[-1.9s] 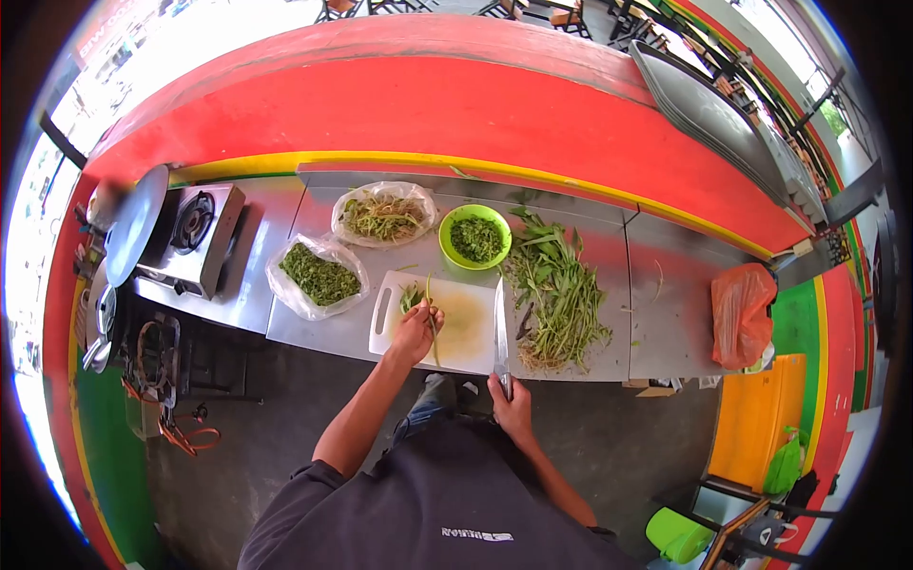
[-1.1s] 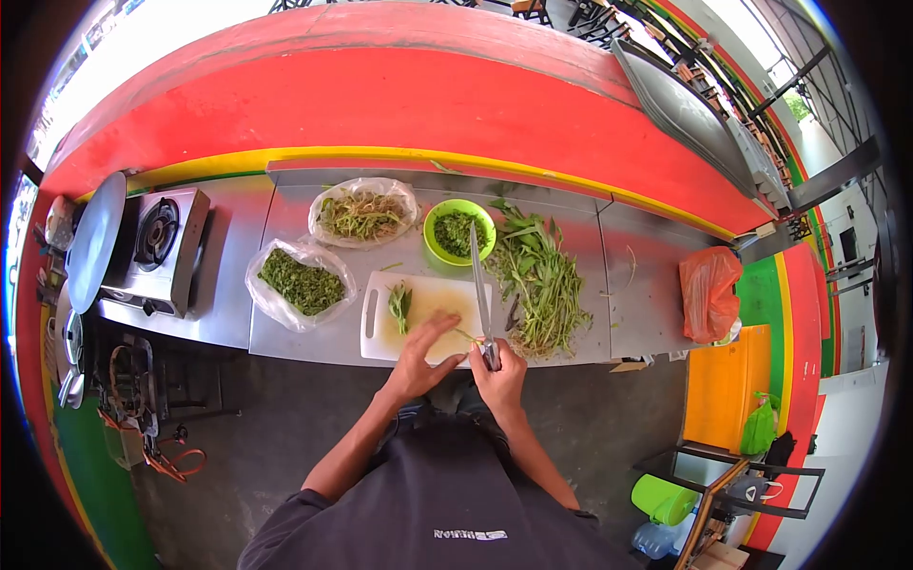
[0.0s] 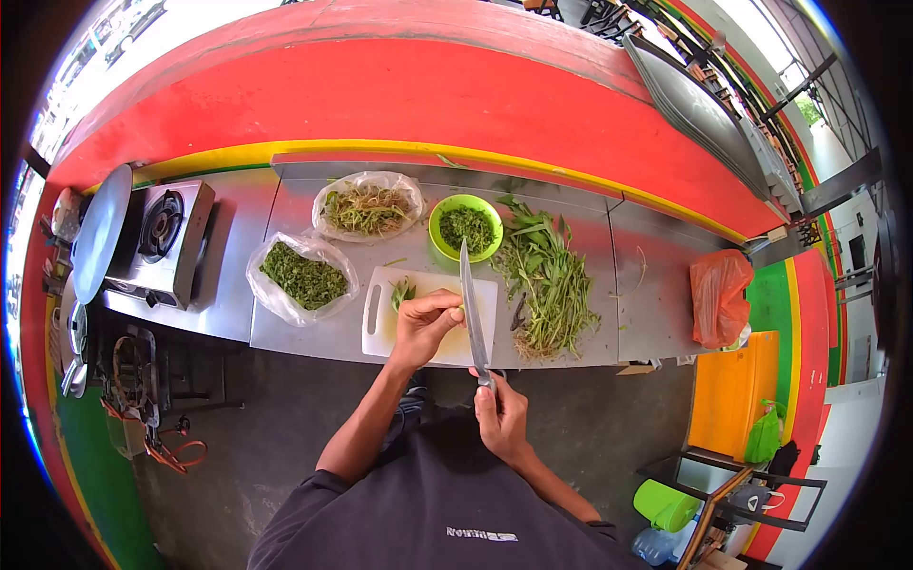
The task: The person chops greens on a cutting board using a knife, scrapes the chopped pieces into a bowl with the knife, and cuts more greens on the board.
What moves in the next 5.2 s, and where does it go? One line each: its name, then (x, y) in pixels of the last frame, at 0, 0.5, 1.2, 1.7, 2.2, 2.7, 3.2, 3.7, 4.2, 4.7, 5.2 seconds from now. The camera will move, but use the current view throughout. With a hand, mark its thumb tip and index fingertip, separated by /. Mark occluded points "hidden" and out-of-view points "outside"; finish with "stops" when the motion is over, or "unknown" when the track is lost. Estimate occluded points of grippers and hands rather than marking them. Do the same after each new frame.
left hand: (458, 310)/(464, 299) (455, 309)/(460, 295) (445, 303)/(454, 295) (451, 306)/(463, 304) (455, 303)/(469, 298) (455, 301)/(466, 302) (456, 299)/(469, 300) (450, 300)/(465, 301) (455, 301)/(466, 304) (450, 298)/(464, 303) (448, 294)/(465, 302)

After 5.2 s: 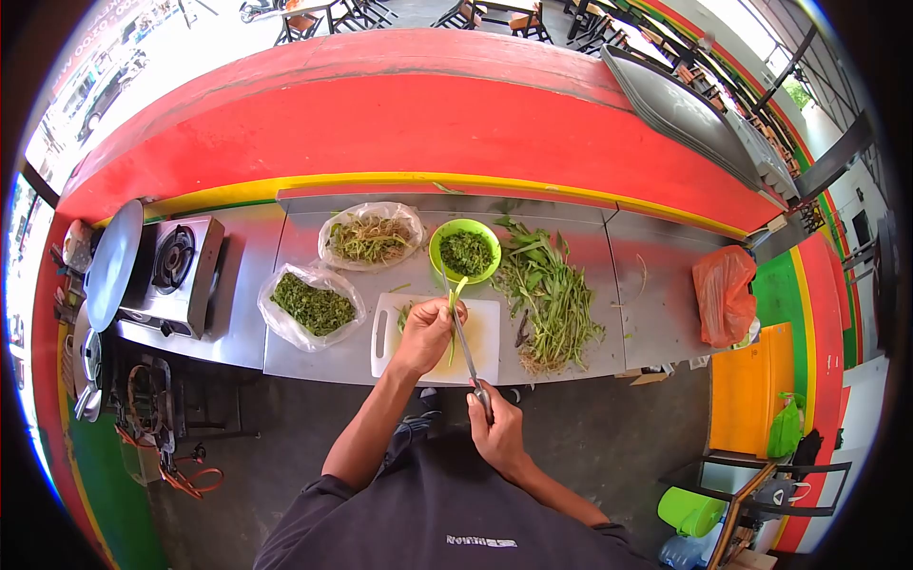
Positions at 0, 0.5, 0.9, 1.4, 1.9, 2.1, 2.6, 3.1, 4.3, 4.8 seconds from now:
kitchen knife: (464, 341) (463, 338) (462, 336) (459, 341) (462, 340) (463, 344) (466, 349) (462, 349) (452, 351) (448, 353)
long green vegetable stem: (452, 315) (450, 307) (449, 302) (445, 310) (438, 315) (441, 324) (449, 327) (443, 327) (432, 326) (434, 325)
left hand: (442, 309)/(460, 317) (447, 311)/(460, 317) (445, 305)/(456, 310) (442, 309)/(453, 309) (392, 278)/(445, 304) (391, 282)/(444, 312) (438, 330)/(447, 333) (435, 335)/(436, 342) (433, 334)/(434, 335) (434, 327)/(436, 328)
right hand: (470, 395)/(475, 380) (469, 393)/(473, 379) (469, 390)/(473, 377) (472, 392)/(475, 376) (492, 381)/(505, 359) (500, 383)/(511, 358) (512, 383)/(515, 361) (504, 381)/(506, 357) (490, 382)/(492, 357) (489, 386)/(491, 360)

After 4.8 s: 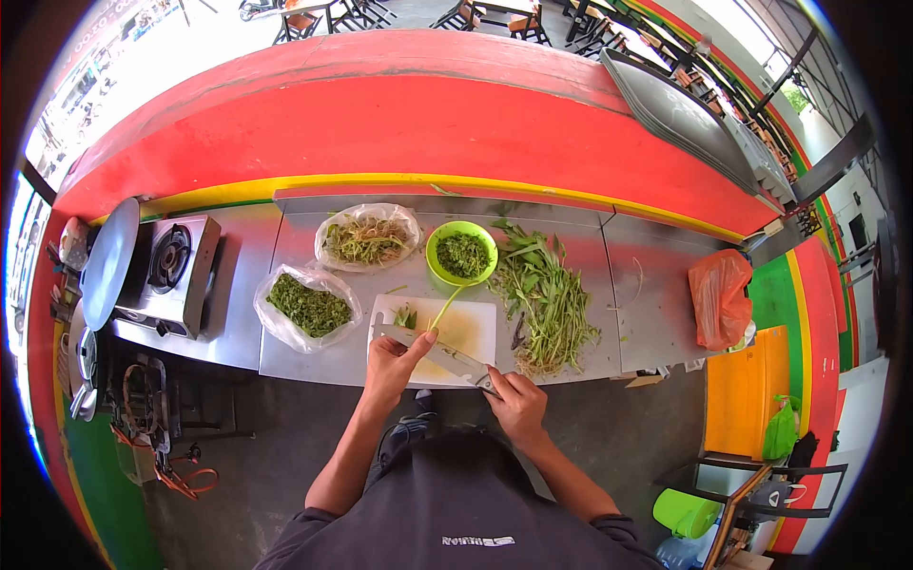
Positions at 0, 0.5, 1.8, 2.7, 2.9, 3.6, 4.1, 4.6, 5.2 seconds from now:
kitchen knife: (445, 356) (441, 354) (432, 351) (432, 347) (436, 347) (434, 349) (445, 337) (441, 343) (435, 344)
long green vegetable stem: (431, 328) (428, 333) (427, 327) (427, 321) (428, 323) (440, 324) (449, 332) (450, 324) (445, 322)
left hand: (431, 330)/(433, 331) (428, 342)/(428, 339) (429, 329)/(429, 327) (431, 325)/(431, 324) (433, 330)/(431, 332) (441, 327)/(442, 330) (447, 346)/(445, 356) (451, 330)/(449, 333) (445, 326)/(447, 325)
right hand: (486, 389)/(488, 363) (478, 385)/(480, 363) (478, 380)/(478, 359) (477, 376)/(475, 353) (476, 376)/(476, 353) (478, 378)/(477, 355) (487, 369)/(490, 347) stops

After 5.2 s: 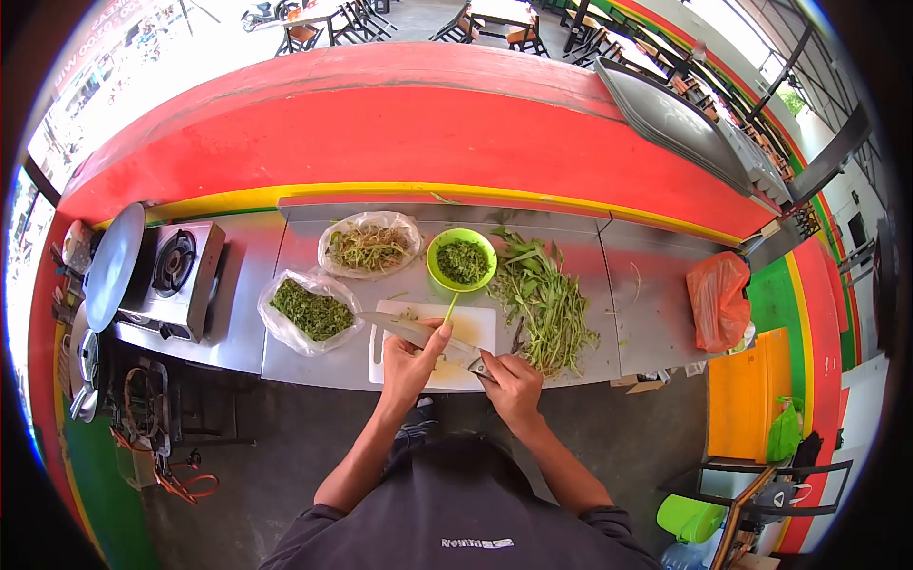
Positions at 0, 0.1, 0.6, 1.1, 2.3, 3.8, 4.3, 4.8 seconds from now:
kitchen knife: (435, 343) (433, 343) (450, 331) (439, 337) (443, 337) (508, 331) (507, 355) (506, 358)
long green vegetable stem: (445, 321) (448, 319) (451, 327) (450, 322) (444, 327) (406, 325) (425, 348) (437, 335)
left hand: (445, 324)/(447, 323) (449, 323)/(448, 323) (447, 333)/(447, 344) (449, 321)/(450, 321) (454, 324)/(451, 323) (413, 321)/(405, 315) (460, 345)/(450, 338) (417, 333)/(407, 331)
right hand: (485, 370)/(483, 347) (484, 372)/(481, 348) (490, 361)/(493, 338) (486, 364)/(486, 342) (491, 363)/(487, 340) (513, 364)/(522, 363) (507, 385)/(515, 385) (510, 389)/(517, 389)

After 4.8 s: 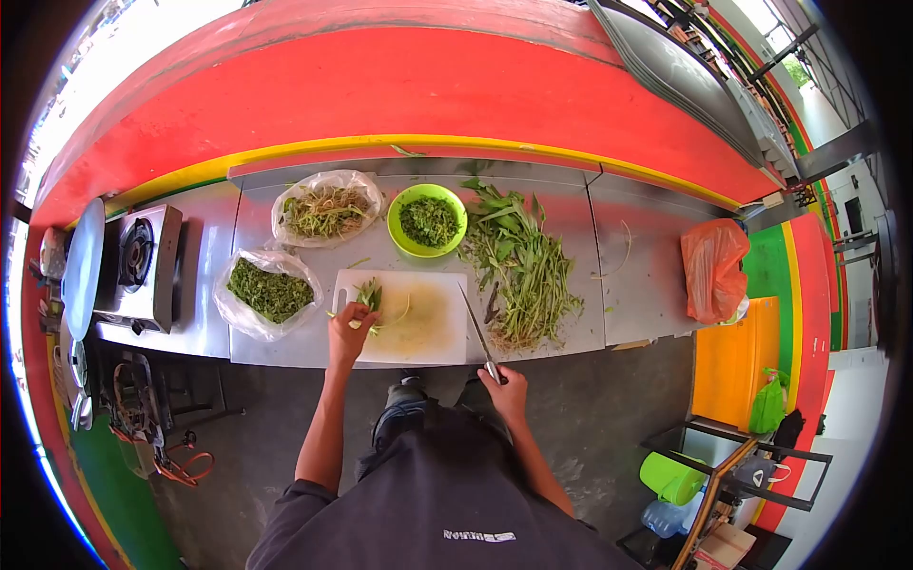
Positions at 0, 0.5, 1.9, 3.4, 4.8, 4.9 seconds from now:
left hand: (377, 310)/(367, 308) (354, 307)/(350, 305) (426, 275)/(422, 274) (434, 293)/(431, 289) (391, 328)/(389, 317) (409, 316)/(409, 302)
right hand: (482, 367)/(490, 366) (486, 364)/(494, 361) (482, 369)/(489, 354) (480, 374)/(482, 353) stops

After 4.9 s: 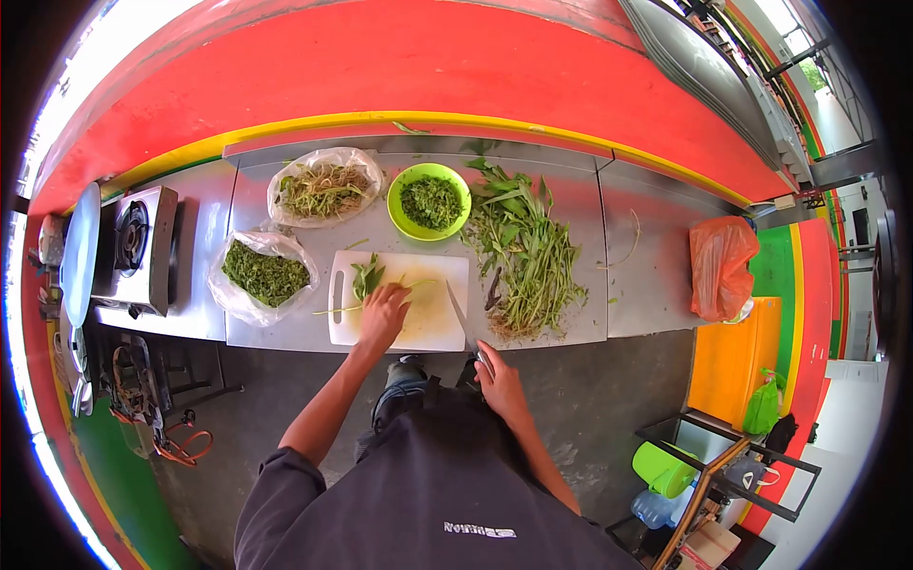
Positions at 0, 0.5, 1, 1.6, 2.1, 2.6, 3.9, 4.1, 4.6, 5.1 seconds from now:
kitchen knife: (464, 325) (458, 324) (453, 304) (452, 309) (452, 316) (452, 317) (448, 312) (449, 321) stops
left hand: (407, 302)/(407, 287) (424, 296)/(433, 279) (423, 296)/(432, 278) (423, 295)/(432, 279) (423, 294)/(431, 281) (421, 291)/(429, 281) stops
right hand: (477, 360)/(479, 337) (470, 358)/(473, 336) (464, 338)/(464, 315) (463, 342)/(463, 317) (462, 346)/(463, 321) stops

